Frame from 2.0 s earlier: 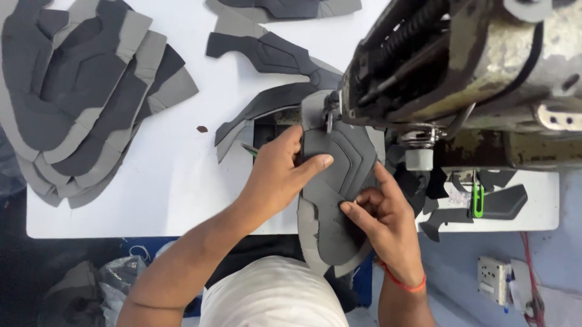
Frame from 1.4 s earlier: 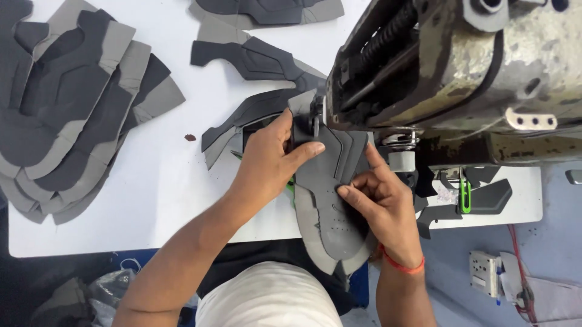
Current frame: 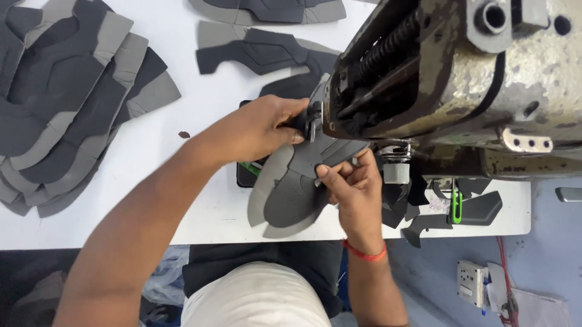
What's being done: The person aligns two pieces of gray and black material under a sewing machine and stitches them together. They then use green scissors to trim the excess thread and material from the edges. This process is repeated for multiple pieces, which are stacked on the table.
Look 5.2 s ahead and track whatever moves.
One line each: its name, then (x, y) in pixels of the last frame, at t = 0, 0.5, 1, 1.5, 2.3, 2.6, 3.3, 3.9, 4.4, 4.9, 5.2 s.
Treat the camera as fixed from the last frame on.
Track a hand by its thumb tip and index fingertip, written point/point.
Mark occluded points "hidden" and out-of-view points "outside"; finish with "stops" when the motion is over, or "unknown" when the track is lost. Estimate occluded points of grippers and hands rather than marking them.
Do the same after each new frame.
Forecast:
gray and black shoe upper: (305, 163) (300, 153) (300, 154) (303, 147) (306, 139) (311, 144) (318, 155) (319, 148) (319, 149) (321, 144) (321, 144)
gray and black shoe upper: (286, 67) (286, 67) (286, 67) (286, 67) (286, 67) (286, 67) (286, 67) (286, 67) (286, 67) (286, 67) (209, 59)
green scissors: (253, 169) (253, 169) (253, 169) (253, 169) (253, 169) (253, 169) (253, 169) (253, 169) (253, 169) (278, 196) (285, 211)
left hand: (301, 134)/(313, 100) (304, 162)/(308, 115) (303, 169)/(316, 113) (304, 158)/(319, 107) (309, 133)/(313, 87) (312, 131)/(312, 90) (306, 142)/(296, 107) (306, 144)/(286, 121) (304, 143)/(280, 118) (256, 122)/(231, 97) (279, 106)/(282, 87)
right hand: (321, 166)/(337, 150) (316, 162)/(331, 149) (345, 156)/(356, 140) (345, 149)/(343, 149) (334, 191)/(305, 201) (333, 186)/(328, 173) (357, 172)/(365, 162) (358, 152)/(365, 146) (367, 148)/(369, 144) (293, 212)/(300, 190) (300, 226)/(310, 214)

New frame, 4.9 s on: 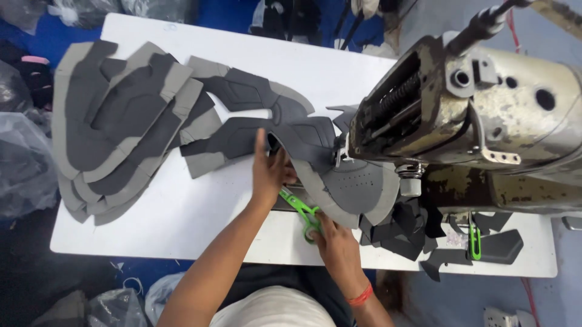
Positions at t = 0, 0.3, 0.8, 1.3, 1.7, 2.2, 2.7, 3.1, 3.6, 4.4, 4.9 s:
gray and black shoe upper: (338, 168) (338, 168) (338, 168) (338, 168) (338, 168) (338, 168) (338, 168) (338, 168) (335, 167) (329, 152) (314, 131)
gray and black shoe upper: (250, 111) (263, 95) (204, 90) (228, 164) (226, 164) (233, 163) (242, 125) (270, 33) hidden hidden hidden
green scissors: (302, 209) (307, 224) (306, 225) (274, 234) (269, 236) (262, 230) (290, 224) (305, 214) (315, 220) stops
left hand: (282, 151)/(263, 129) (304, 138)/(307, 122) (241, 118)/(228, 101) (241, 199)/(221, 158) (236, 200)/(205, 154) (236, 200)/(204, 157) (224, 175)/(229, 166) (232, 132)/(234, 147) (326, 153)/(323, 151) (330, 160)/(335, 166) (328, 143)/(332, 153)
right hand: (311, 233)/(318, 213) (317, 247)/(326, 237) (315, 249)/(325, 244) (277, 264)/(299, 245) (274, 268)/(298, 249) (263, 261)/(291, 245) (300, 252)/(307, 247) (323, 237)/(329, 220) (359, 207)/(379, 178) (376, 176)/(379, 167) (336, 229)/(339, 214)

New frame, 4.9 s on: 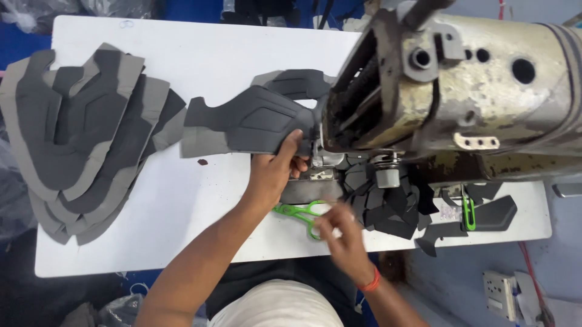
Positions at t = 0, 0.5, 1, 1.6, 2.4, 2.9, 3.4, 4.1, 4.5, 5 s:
gray and black shoe upper: (282, 123) (273, 144) stops
gray and black shoe upper: (68, 123) (68, 123) (68, 123) (68, 123) (68, 123) (68, 123) (82, 121) (46, 147) (116, 207) (314, 194)
small black fabric panel: hidden hidden hidden (421, 199) (294, 226) (273, 210) (273, 205) (273, 201) (242, 256) (357, 226)
left hand: (298, 134)/(304, 144) (284, 240)/(282, 237) (291, 241)/(287, 239) (291, 240)/(286, 238) (283, 217)/(291, 212) (153, 173)/(146, 164) (60, 147)/(23, 156) (2, 153)/outside (68, 275)/(64, 249) (263, 258)/(268, 240)
right hand: (319, 222)/(320, 205) (310, 238)/(310, 232) (355, 234)/(356, 228) (424, 200)/(433, 198) (309, 255)/(314, 248) (283, 232)/(283, 220) (281, 226)/(281, 218) (281, 225)/(280, 217) (254, 274)/(251, 259) (338, 242)/(338, 234)

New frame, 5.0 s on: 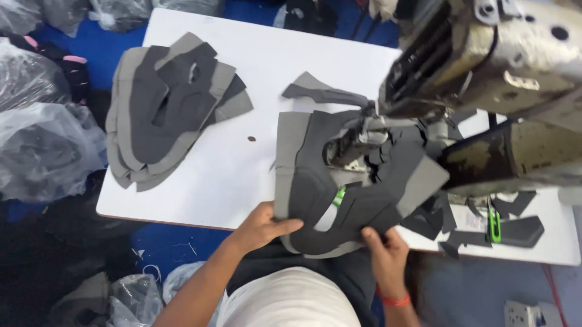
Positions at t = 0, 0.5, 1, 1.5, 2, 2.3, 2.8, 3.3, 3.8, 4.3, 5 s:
gray and black shoe upper: (346, 186) (340, 187) (336, 186) (338, 186) (337, 197) (339, 197) (337, 199) (336, 198) (337, 198) (338, 197) (353, 197)
small black fabric panel: (384, 218) (396, 194) (319, 192) (320, 190) (321, 199) (323, 198) (323, 198) (323, 198) (323, 198) (324, 200) (321, 192)
left hand: (299, 225)/(303, 214) (316, 207)/(318, 196) (302, 202)/(304, 212) (314, 211)/(316, 203) (312, 215)/(318, 202) (312, 213)/(314, 203) (316, 214)/(316, 210) (327, 229)/(318, 205) (322, 224)/(317, 206) (324, 226)/(320, 214) (333, 222)/(332, 213)
right hand: (365, 231)/(364, 224) (389, 223)/(397, 208) (320, 222)/(320, 206) (320, 221)/(320, 205) (354, 218)/(350, 203) (349, 230)/(346, 207) (341, 233)/(347, 204) (340, 229)/(347, 207) (338, 229)/(345, 209) (339, 230)/(347, 211) (382, 232)/(389, 212)

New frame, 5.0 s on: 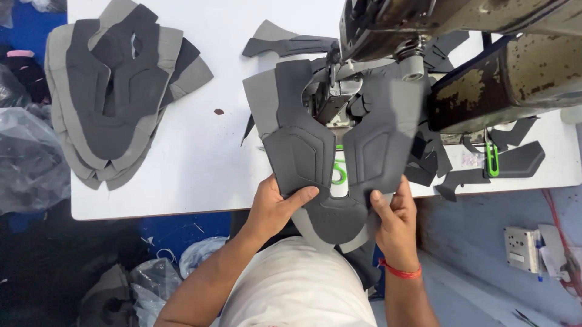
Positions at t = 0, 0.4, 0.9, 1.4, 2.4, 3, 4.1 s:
small black fabric panel: (298, 160) (299, 160) (298, 158) (297, 159) (296, 156) (296, 157) (316, 173)
left hand: (315, 191)/(315, 181) (316, 190)/(313, 181) (316, 187)/(313, 176) (315, 188)/(311, 177) (313, 183)/(311, 174) (312, 185)/(309, 174) (319, 203)/(320, 193)
right hand: (374, 192)/(381, 168) (376, 191)/(383, 166) (377, 191)/(383, 169) (374, 190)/(380, 170) (371, 190)/(382, 168) (371, 191)/(383, 168) (337, 203)/(336, 194)

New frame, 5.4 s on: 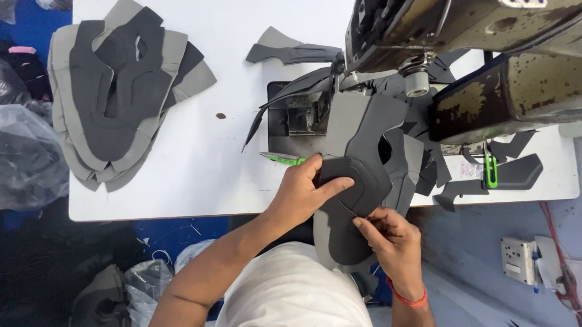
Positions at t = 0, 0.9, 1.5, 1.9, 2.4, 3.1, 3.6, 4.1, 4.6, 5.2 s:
gray and black shoe upper: (364, 177) (350, 167) (345, 152) (345, 143) (346, 128) (345, 116) (348, 113) (344, 97) (325, 100) (320, 101)
small black fabric panel: (353, 185) (343, 175) (343, 157) (344, 132) (346, 113) (344, 99) (347, 95) (348, 84) (343, 90) (338, 90)
left hand: (350, 184)/(323, 183) (329, 149)/(309, 164) (328, 129)/(310, 145) (330, 101)/(318, 118) (332, 88)/(319, 84) (332, 94)/(309, 75) (324, 116)/(314, 84) (324, 87)/(314, 59) (322, 75)/(334, 53) (325, 106)/(321, 62)
right hand: (360, 221)/(363, 215) (351, 216)/(358, 211) (347, 199)/(354, 195) (352, 176)/(380, 133) (356, 157)/(382, 111) (360, 134)/(382, 87) (360, 126)/(378, 93) (359, 110)/(372, 92) (339, 107)/(351, 94) (354, 97)/(367, 77)

